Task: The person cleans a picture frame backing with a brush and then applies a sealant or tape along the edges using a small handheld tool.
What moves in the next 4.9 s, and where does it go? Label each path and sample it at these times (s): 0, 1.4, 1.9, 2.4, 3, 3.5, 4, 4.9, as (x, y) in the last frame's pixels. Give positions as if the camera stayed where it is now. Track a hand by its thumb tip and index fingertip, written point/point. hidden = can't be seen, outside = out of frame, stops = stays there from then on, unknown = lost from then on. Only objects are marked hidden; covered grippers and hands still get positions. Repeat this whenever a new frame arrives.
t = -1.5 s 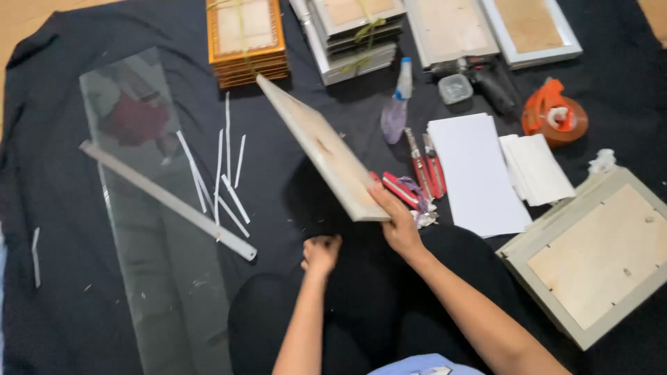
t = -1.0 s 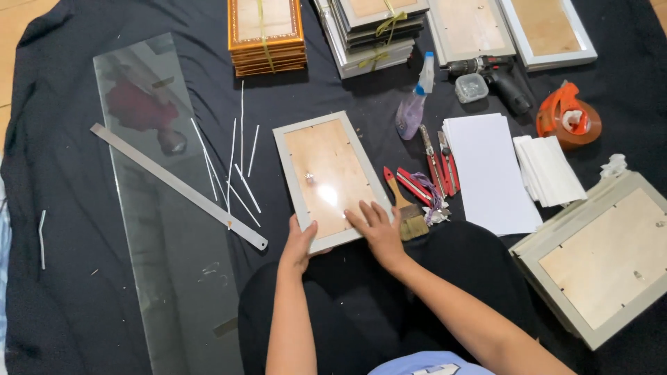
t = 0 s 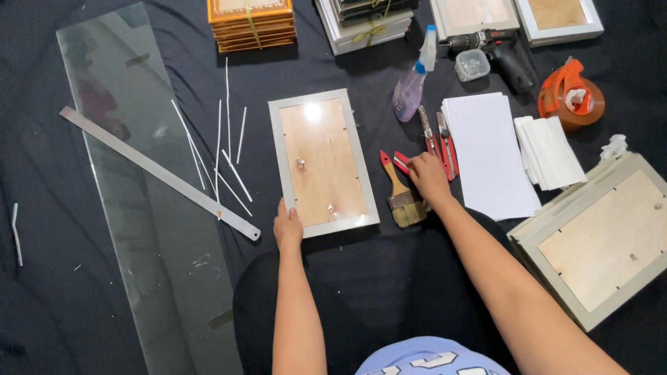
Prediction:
paintbrush with red-tipped wooden handle: (401, 192) (392, 106) (357, 87) (373, 91) (292, 118) (327, 151) (338, 208) (406, 173)
red utility knife with purple cord: (404, 165) hidden (416, 156) stops
left hand: (291, 209)/(282, 200) (277, 200)/(277, 199) (280, 199)/(279, 198) (283, 201)/(283, 199) (291, 201)/(288, 200) (267, 196)/(292, 200) (269, 200)/(299, 206) (303, 206)/(295, 207)
right hand: (411, 170)/(409, 164) (397, 108)/(402, 117) (359, 87)/(364, 81) (359, 100)/(361, 97) (290, 134)/(282, 123) (339, 155)/(331, 148) (345, 212)/(338, 210) (410, 170)/(410, 166)

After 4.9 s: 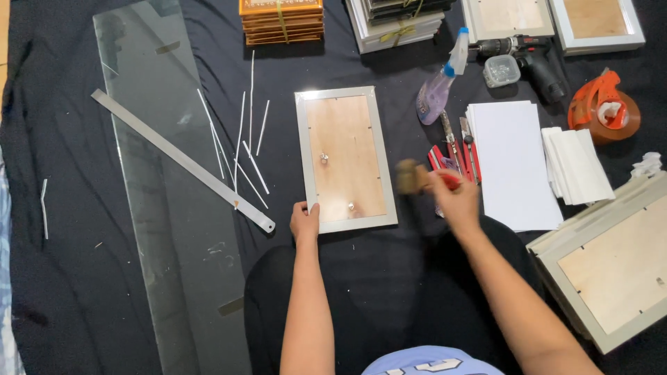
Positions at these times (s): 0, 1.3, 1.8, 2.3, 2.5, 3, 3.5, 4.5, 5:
grey picture frame with wooden backing: (345, 159) (342, 157) (354, 152) (395, 123) (398, 125) (392, 122) (387, 117) (394, 114) (384, 117)
paintbrush with red-tipped wooden handle: (423, 179) (382, 168) (309, 200) (333, 177) (366, 181) (344, 77) (351, 68) (349, 80) (360, 183)
left hand: (316, 205)/(309, 205) (311, 192)/(297, 193) (323, 192)/(332, 207) (335, 200)/(327, 192) (358, 203)/(361, 189) (334, 100)/(333, 88) (340, 90)/(338, 82) (337, 99)/(337, 92) (347, 191)/(350, 189)
right hand: (429, 177)/(429, 173) (372, 190)/(374, 185) (345, 237)/(344, 194) (409, 187)/(424, 158) (419, 189)/(431, 163) (410, 190)/(420, 163) (407, 188)/(416, 160) (415, 184)/(420, 153) (407, 185)/(415, 157)

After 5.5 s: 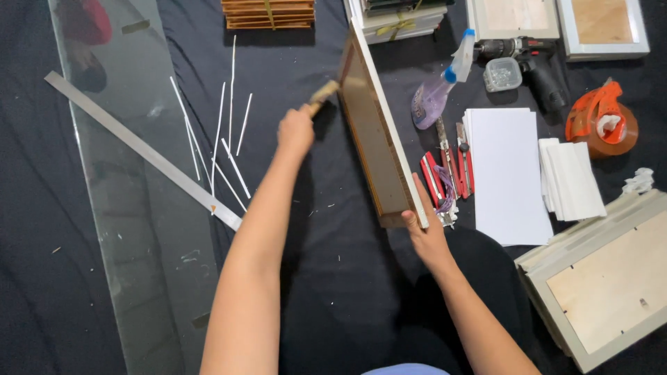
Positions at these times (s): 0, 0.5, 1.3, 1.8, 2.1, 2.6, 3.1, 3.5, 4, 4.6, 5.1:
grey picture frame with wooden backing: (380, 128) (377, 126) (337, 153) (334, 158) (342, 162) stops
paintbrush with red-tipped wooden handle: (316, 102) (334, 237) (268, 200) (268, 207) stops
red utility knife with purple cord: (432, 178) (432, 178) (432, 178) (432, 178) (432, 178) (432, 178) (430, 178) (440, 172) (424, 167) (404, 184) (441, 188)
crumpled white tissue: (447, 216) (447, 216) (447, 216) (447, 216) (447, 216) (447, 216) (447, 216) (408, 207) (399, 194) (400, 197) (421, 200)
left hand: (309, 122)/(305, 109) (318, 250)/(330, 237) (287, 214)/(284, 207) (314, 210)/(299, 196) (310, 210)/(301, 192) (308, 209)/(301, 196) (250, 202)/(260, 210) (253, 204)/(250, 203) (260, 200)/(258, 199) (309, 201)/(315, 196) (415, 223)/(416, 213)
right hand: (402, 205)/(412, 172) (393, 203)/(408, 170) (316, 247)/(307, 213) (387, 197)/(403, 182) (382, 213)/(396, 206) (397, 207)/(396, 204) (435, 176)/(440, 170) (432, 169)/(450, 161) (447, 164)/(457, 161) (412, 195)/(416, 189) (436, 190)/(434, 174)

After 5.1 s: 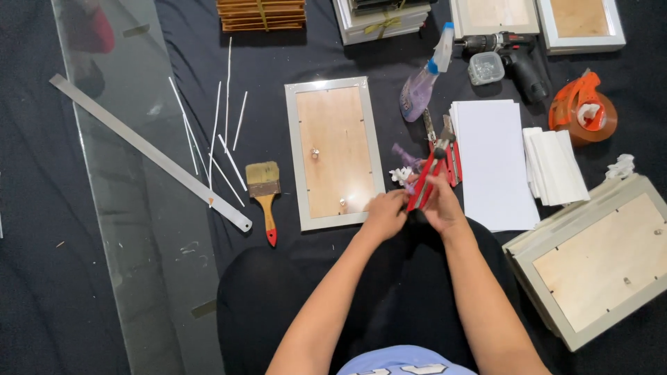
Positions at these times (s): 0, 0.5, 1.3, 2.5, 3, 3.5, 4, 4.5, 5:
red utility knife with purple cord: (429, 173) (437, 181) (390, 165) (369, 101) stops
left hand: (407, 210)/(408, 201) (344, 214)/(299, 185) (348, 227)/(305, 183) (354, 216)/(319, 191) stops
right hand: (425, 175)/(423, 160) (437, 165)/(438, 164) (384, 172)/(387, 175) (373, 109)/(376, 95) (368, 109)/(372, 89) (366, 111)/(371, 89) (367, 108)/(372, 88) (369, 109)/(373, 88) (370, 113)/(373, 94)

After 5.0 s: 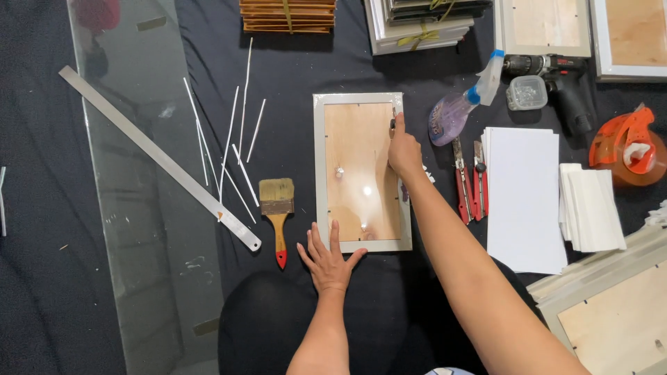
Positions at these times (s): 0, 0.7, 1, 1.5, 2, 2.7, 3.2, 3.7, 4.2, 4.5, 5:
red utility knife with purple cord: (394, 127) (395, 133) (395, 137) (396, 140) (396, 145) (394, 146) (396, 154) (396, 157) stops
right hand: (396, 138)/(401, 117) (399, 146)/(403, 121) (400, 153)/(403, 128) (399, 159)/(404, 132) (398, 164)/(402, 136) (397, 162)/(400, 136) (397, 174)/(402, 145) (395, 185)/(402, 147) (400, 174)/(402, 146) (397, 175)/(401, 149) (394, 187)/(401, 153)

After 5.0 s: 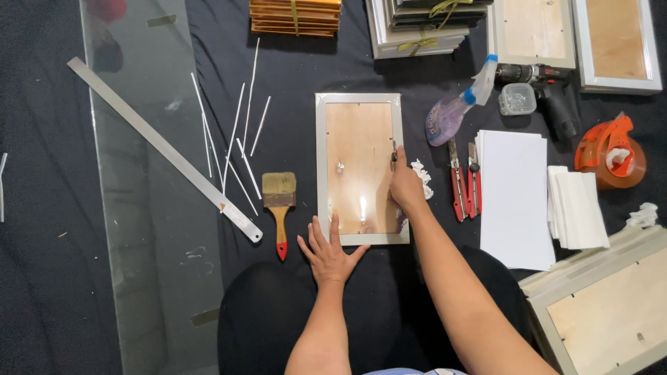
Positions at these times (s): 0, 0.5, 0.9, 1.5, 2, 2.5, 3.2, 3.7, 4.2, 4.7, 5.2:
red utility knife with purple cord: (395, 158) (396, 169) (398, 183) (398, 194) (398, 200) (398, 206) (399, 211) (400, 212) (400, 215) (400, 216) (401, 221)
right hand: (394, 183)/(401, 151) (393, 195)/(401, 162) (396, 204)/(402, 174) (396, 218)/(403, 186) (398, 221)/(405, 192) (401, 226)/(405, 197) (402, 232)/(406, 201) (402, 227)/(405, 201) (403, 231)/(405, 203) (406, 232)/(408, 205) (407, 240)/(407, 209)

